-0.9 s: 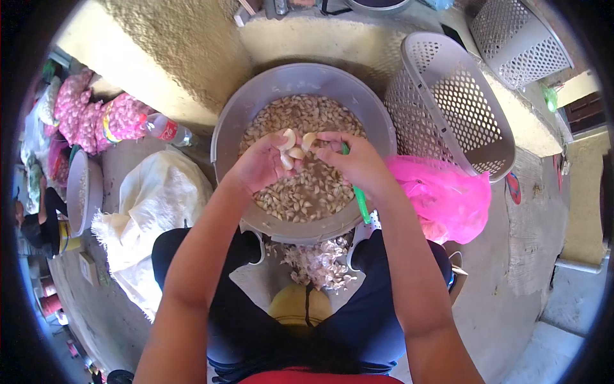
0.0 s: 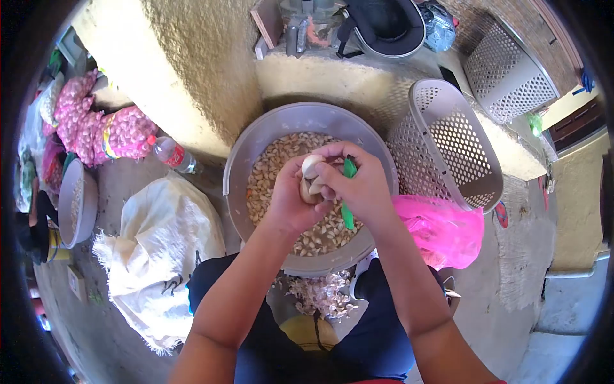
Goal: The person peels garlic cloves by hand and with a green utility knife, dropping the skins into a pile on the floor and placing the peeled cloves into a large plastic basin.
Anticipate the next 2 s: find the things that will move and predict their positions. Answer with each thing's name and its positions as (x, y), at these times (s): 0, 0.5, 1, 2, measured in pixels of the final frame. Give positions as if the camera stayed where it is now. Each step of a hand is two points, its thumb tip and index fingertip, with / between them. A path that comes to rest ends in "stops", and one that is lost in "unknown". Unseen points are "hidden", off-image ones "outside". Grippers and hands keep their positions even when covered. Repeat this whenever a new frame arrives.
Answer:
green utility knife: (348, 192) (369, 183) (378, 203) (387, 245)
handful of garlic cloves: (310, 184) (310, 184) (322, 204) (333, 247)
single garlic clove: (313, 165) (329, 163) (338, 180) (354, 215)
left hand: (307, 156)/(327, 158) (314, 150)/(328, 163) (325, 171)/(340, 188) (335, 204)/(361, 220)
right hand: (316, 168)/(317, 158) (338, 164)/(337, 157) (350, 176)/(349, 165) (367, 207)/(369, 208)

